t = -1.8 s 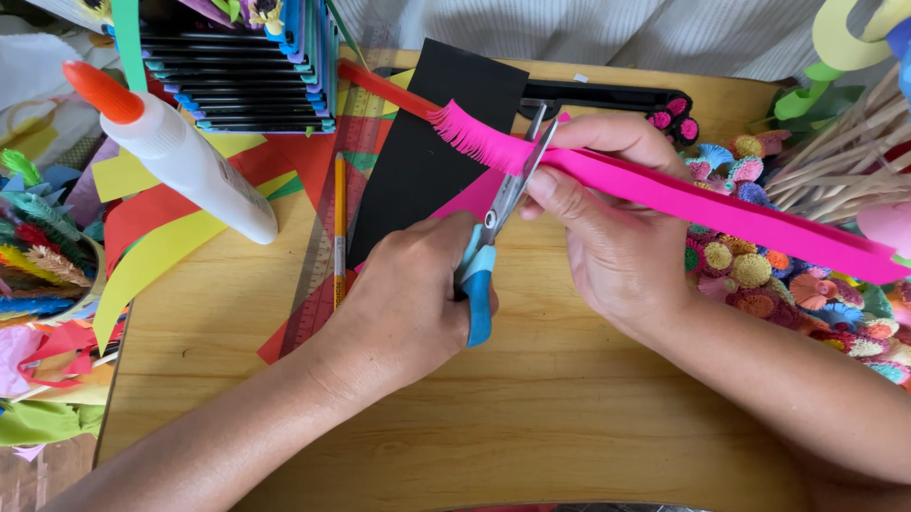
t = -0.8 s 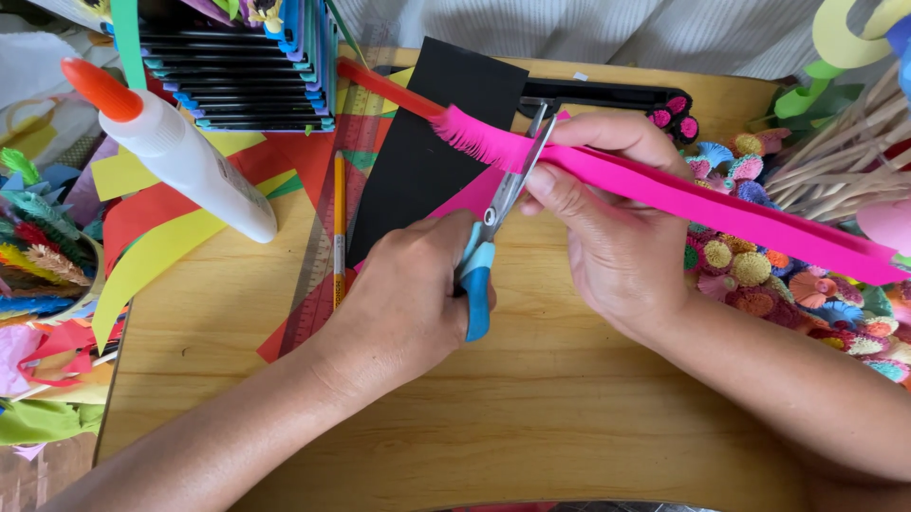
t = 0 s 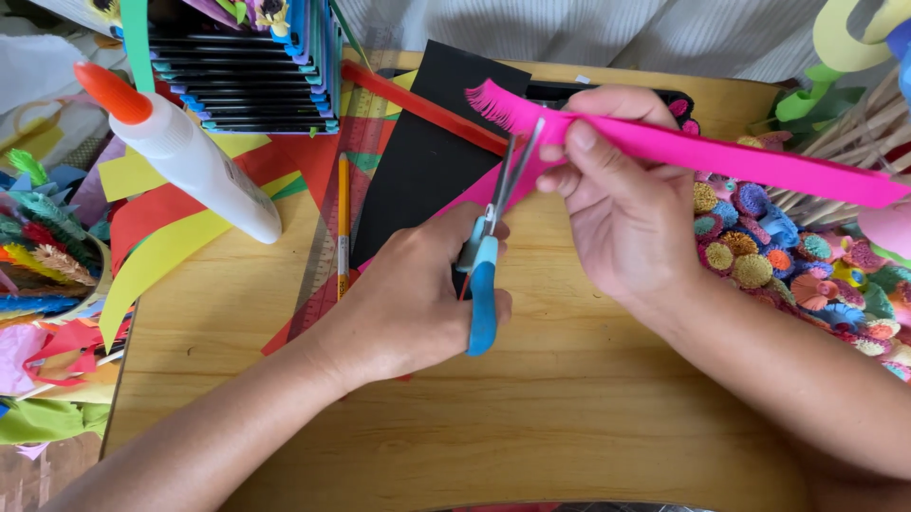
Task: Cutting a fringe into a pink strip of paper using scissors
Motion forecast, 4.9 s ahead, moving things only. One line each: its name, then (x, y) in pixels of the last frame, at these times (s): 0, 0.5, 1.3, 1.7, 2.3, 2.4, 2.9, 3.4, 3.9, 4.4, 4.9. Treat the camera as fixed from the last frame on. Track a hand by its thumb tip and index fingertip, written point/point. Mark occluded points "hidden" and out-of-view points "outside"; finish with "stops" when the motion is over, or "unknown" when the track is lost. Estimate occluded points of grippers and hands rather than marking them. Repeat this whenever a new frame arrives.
blue-handled scissors: (488, 225) (358, 126) (353, 130) (352, 129) (444, 157) (477, 192) (507, 225) stops
fringed pink paper strip: (686, 152) (679, 157) (664, 173) (666, 169) (704, 140) (719, 134) (698, 153) (649, 181) (649, 180) (645, 185) (642, 186)
left hand: (497, 305)/(502, 258) (456, 186)/(442, 147) (458, 185)/(426, 136) (455, 184)/(423, 135) (507, 239)/(482, 200) (517, 271)/(486, 229) (503, 296)/(483, 268) (511, 289)/(484, 267) stops
right hand: (574, 134)/(578, 106) (575, 145)/(571, 127) (551, 168)/(544, 149) (531, 172)/(543, 149) (585, 121)/(605, 102) (604, 106)/(617, 85) (591, 133)/(607, 106) (554, 166)/(567, 145) (555, 160)/(569, 138) (545, 168)/(565, 147) (544, 168)/(560, 150)

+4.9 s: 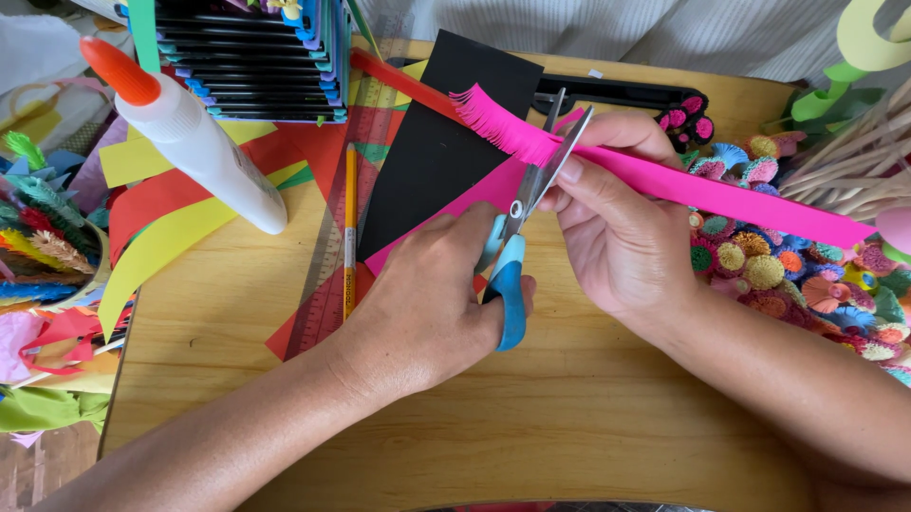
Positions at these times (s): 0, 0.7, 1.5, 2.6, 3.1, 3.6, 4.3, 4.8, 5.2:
left hand: (520, 286)/(494, 268) (516, 280)/(486, 273) (516, 298)/(487, 271) (504, 283)/(481, 276) (496, 288)/(480, 277) (505, 296)/(477, 277) (490, 298)/(470, 275) (492, 295)/(472, 275) (485, 286)/(470, 275)
right hand: (560, 162)/(578, 143) (559, 161)/(580, 142) (575, 161)/(598, 139) (562, 164)/(587, 141) stops

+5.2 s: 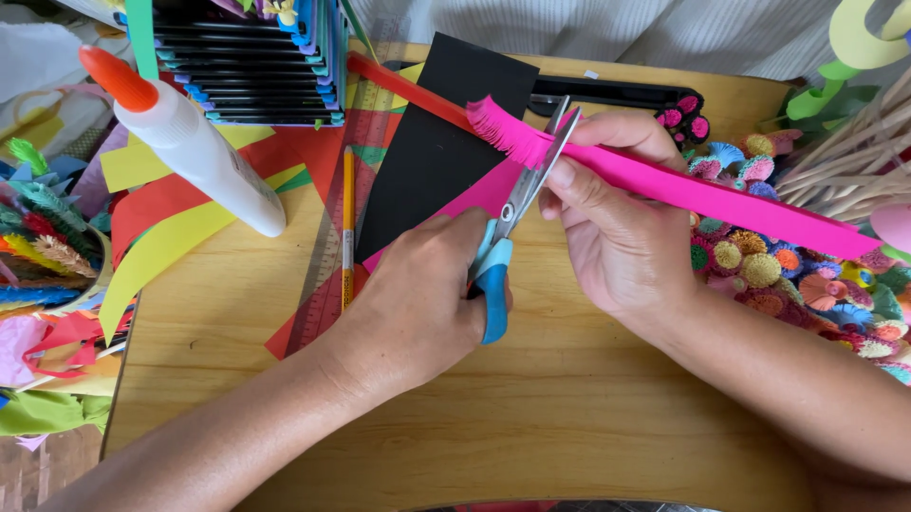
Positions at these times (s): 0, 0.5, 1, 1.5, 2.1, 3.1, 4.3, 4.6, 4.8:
left hand: (480, 287)/(465, 275) (480, 287)/(467, 274) (484, 292)/(468, 279) (495, 297)/(471, 282) (497, 298)/(476, 284) (496, 296)/(479, 284) (498, 300)/(474, 280) (488, 293)/(473, 279) (498, 301)/(480, 282)

